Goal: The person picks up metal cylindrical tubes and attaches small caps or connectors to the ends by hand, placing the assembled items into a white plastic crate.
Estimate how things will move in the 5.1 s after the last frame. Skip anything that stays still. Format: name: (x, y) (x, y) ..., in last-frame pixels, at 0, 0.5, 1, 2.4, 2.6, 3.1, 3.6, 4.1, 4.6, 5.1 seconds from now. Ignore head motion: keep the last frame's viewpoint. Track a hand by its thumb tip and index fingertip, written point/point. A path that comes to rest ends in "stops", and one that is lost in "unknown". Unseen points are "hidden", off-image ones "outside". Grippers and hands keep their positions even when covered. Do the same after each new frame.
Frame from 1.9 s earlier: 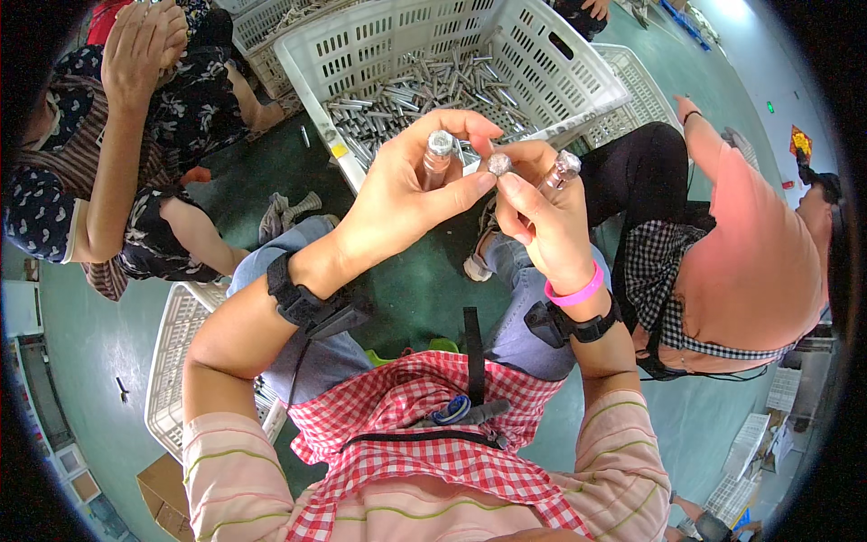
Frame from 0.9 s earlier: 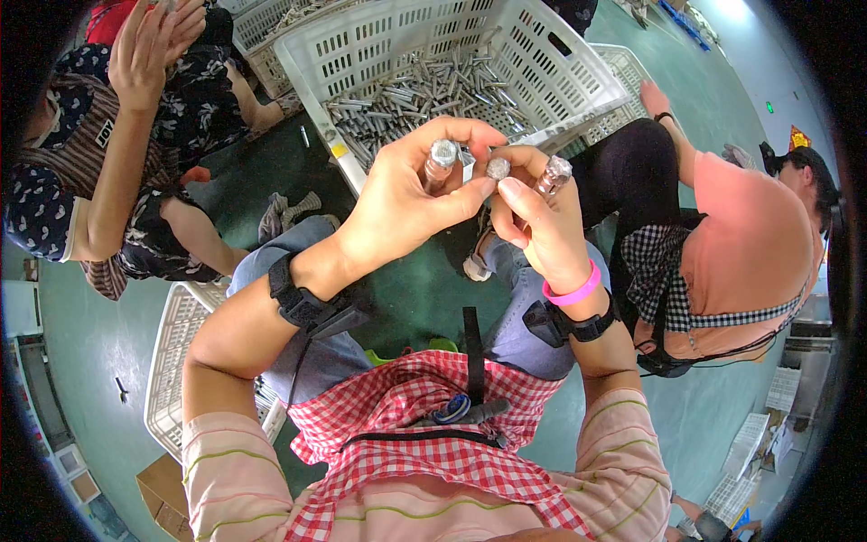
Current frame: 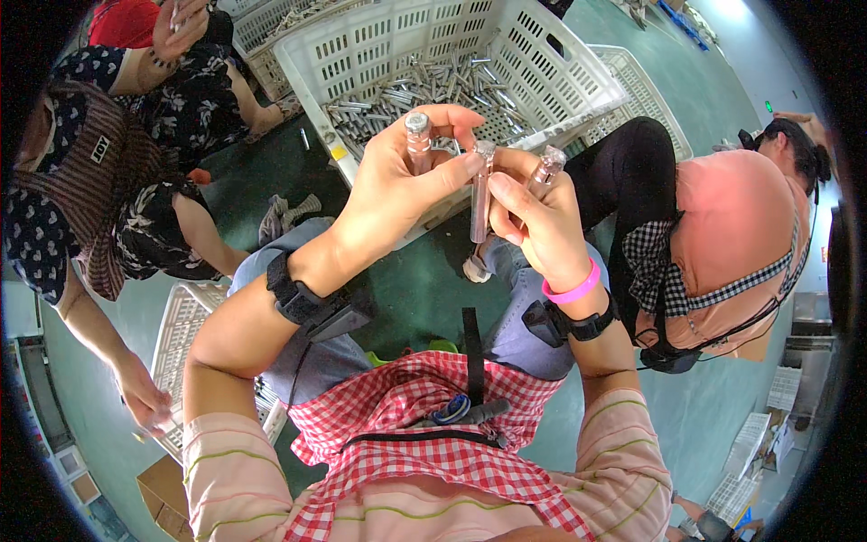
silver metal tube with cap: (419, 141) (425, 146) (435, 156) (396, 144) (408, 146) (418, 154) (415, 153) (415, 158) (404, 151) (405, 164)
silver metal tube with cap: (481, 190) (484, 173) (454, 163) (422, 140) (436, 142) (446, 141) (446, 152) (445, 156) (433, 147) (435, 159)
silver metal tube with cap: (545, 172) (535, 172) (506, 162) (492, 161) (481, 178) (486, 174) (499, 191) (492, 201) (487, 192) (482, 183)
left hand: (477, 161)/(474, 122) (468, 158)/(464, 133) (471, 178)/(463, 149) (463, 144)/(464, 130) (473, 165)/(471, 149) (481, 181)/(468, 146) (467, 167)/(498, 165) (473, 184)/(489, 184) (471, 167)/(489, 160) (479, 186)/(485, 159)
right hand: (499, 170)/(474, 161) (492, 169)/(485, 167) (466, 164)/(465, 154) (494, 149)/(465, 170) (491, 159)/(442, 174) (505, 150)/(452, 176) (517, 177)/(445, 153) (502, 199)/(458, 200) (485, 191)/(447, 189) (495, 176)/(443, 153)

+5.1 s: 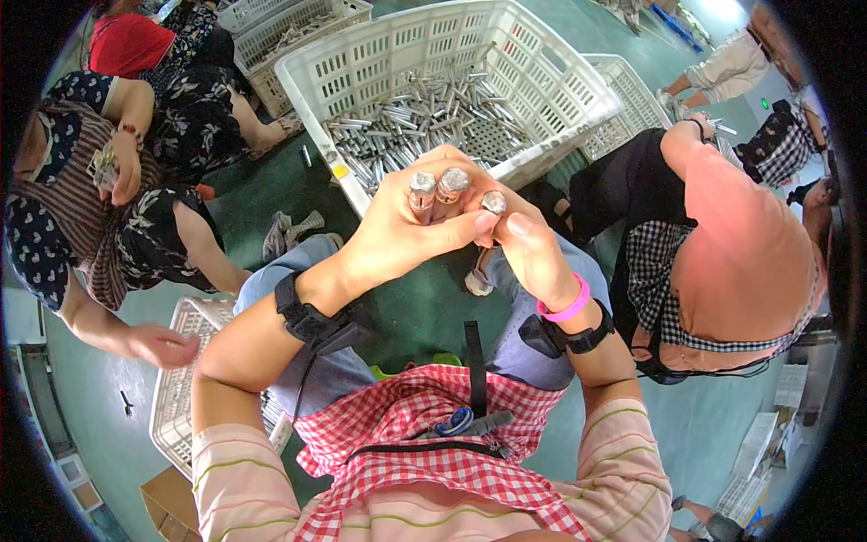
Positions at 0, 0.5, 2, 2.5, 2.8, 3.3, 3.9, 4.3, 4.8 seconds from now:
left hand: (489, 217)/(496, 190) (486, 219)/(494, 192) (499, 229)/(504, 193) (490, 211)/(500, 195) (494, 211)/(502, 196) (496, 223)/(501, 204) (491, 227)/(503, 206) (488, 220)/(493, 202) (487, 228)/(493, 212)
right hand: (504, 206)/(456, 181) (497, 204)/(452, 176) (517, 203)/(459, 193) (513, 201)/(454, 184) (509, 207)/(454, 201) (508, 215)/(460, 212) (505, 218)/(464, 218) (502, 220)/(466, 222) (509, 215)/(449, 198)

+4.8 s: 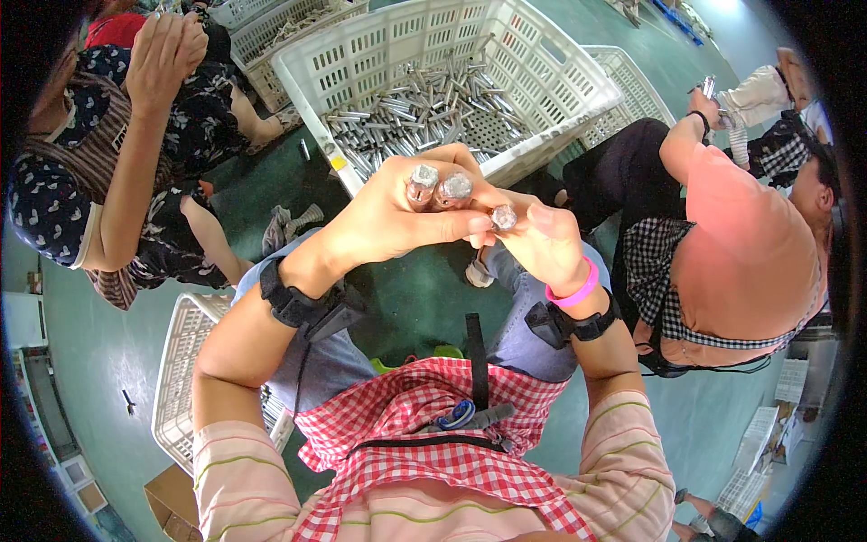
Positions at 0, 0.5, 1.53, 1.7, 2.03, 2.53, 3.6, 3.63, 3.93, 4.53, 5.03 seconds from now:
silver metal tube with cap: (421, 186) (416, 180) (422, 177) (421, 182) (422, 184) (421, 182) (429, 191) (428, 191) (426, 193) (427, 183) (435, 172)
silver metal tube with cap: (452, 191) (447, 176) (450, 173) (450, 177) (451, 179) (450, 177) (461, 183) (460, 183) (459, 188) (457, 179) (458, 165)
silver metal tube with cap: (503, 218) (497, 192) (492, 186) (489, 189) (492, 192) (491, 188) (500, 197) (500, 198) (505, 193) (498, 197) (504, 189)
left hand: (490, 221)/(496, 205) (486, 202)/(492, 171) (488, 200)/(491, 172) (486, 201)/(489, 176) (484, 205)/(488, 177) (483, 204)/(492, 175) (491, 209)/(490, 184) (491, 209)/(491, 184) (493, 212)/(499, 185) (485, 201)/(493, 179) (490, 199)/(492, 147)
right hand: (512, 208)/(452, 191) (505, 184)/(473, 191) (504, 179)/(473, 184) (505, 181)/(474, 187) (504, 184)/(475, 190) (501, 186)/(479, 188) (510, 194)/(465, 180) (510, 195)/(466, 181) (514, 192)/(469, 172) (506, 197)/(460, 183) (504, 189)/(477, 191)

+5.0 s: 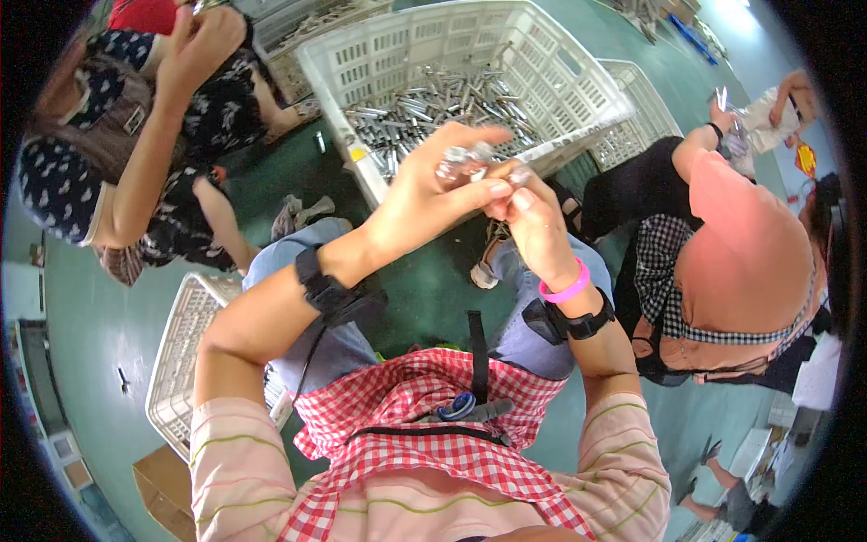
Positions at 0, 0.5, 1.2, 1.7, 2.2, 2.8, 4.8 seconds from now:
silver metal tube with cap: (452, 163) (336, 41) (209, 344) (210, 351) hidden hidden hidden
silver metal tube with cap: (474, 157) (334, 16) (219, 314) (217, 342) hidden hidden hidden
left hand: (502, 190)/(506, 143) (394, 84)/(375, 70) (214, 338)/(217, 342) (215, 342)/(220, 347) (234, 321)/(236, 322) (235, 343)/(229, 339) (425, 187)/(422, 188)
right hand: (515, 183)/(490, 184) (542, 146)/(481, 119) (538, 138)/(509, 132) (548, 143)/(520, 143) (568, 151)/(541, 151) (554, 146)/(524, 147) (642, 118)/(581, 118)

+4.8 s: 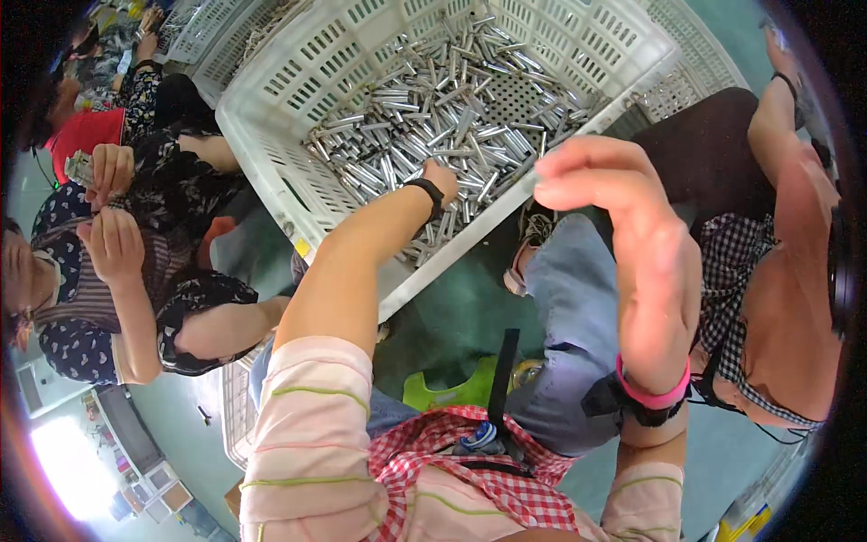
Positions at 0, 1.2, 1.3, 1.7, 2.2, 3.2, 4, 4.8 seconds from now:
metal tube with gold cap: hidden (347, 157) (336, 179) (355, 188) (370, 208) (319, 271) (318, 267) (307, 241)
metal tube with gold cap: hidden (388, 151) (376, 161) (371, 157) (379, 187) (378, 228) (431, 224) (449, 210)
left hand: (445, 190)/(445, 189) (367, 167)/(364, 142) (361, 173)/(364, 165) (378, 181)/(370, 156) (407, 209)/(400, 197) (379, 268)/(373, 205) (386, 280)/(384, 229) (368, 267)/(372, 194)
right hand: (689, 232)/(560, 198) (403, 170)/(407, 174) (397, 177)/(406, 164) (382, 171)/(401, 164) (397, 151)/(412, 196) (398, 186)/(404, 255) (431, 176)/(405, 208) (424, 202)/(431, 216)

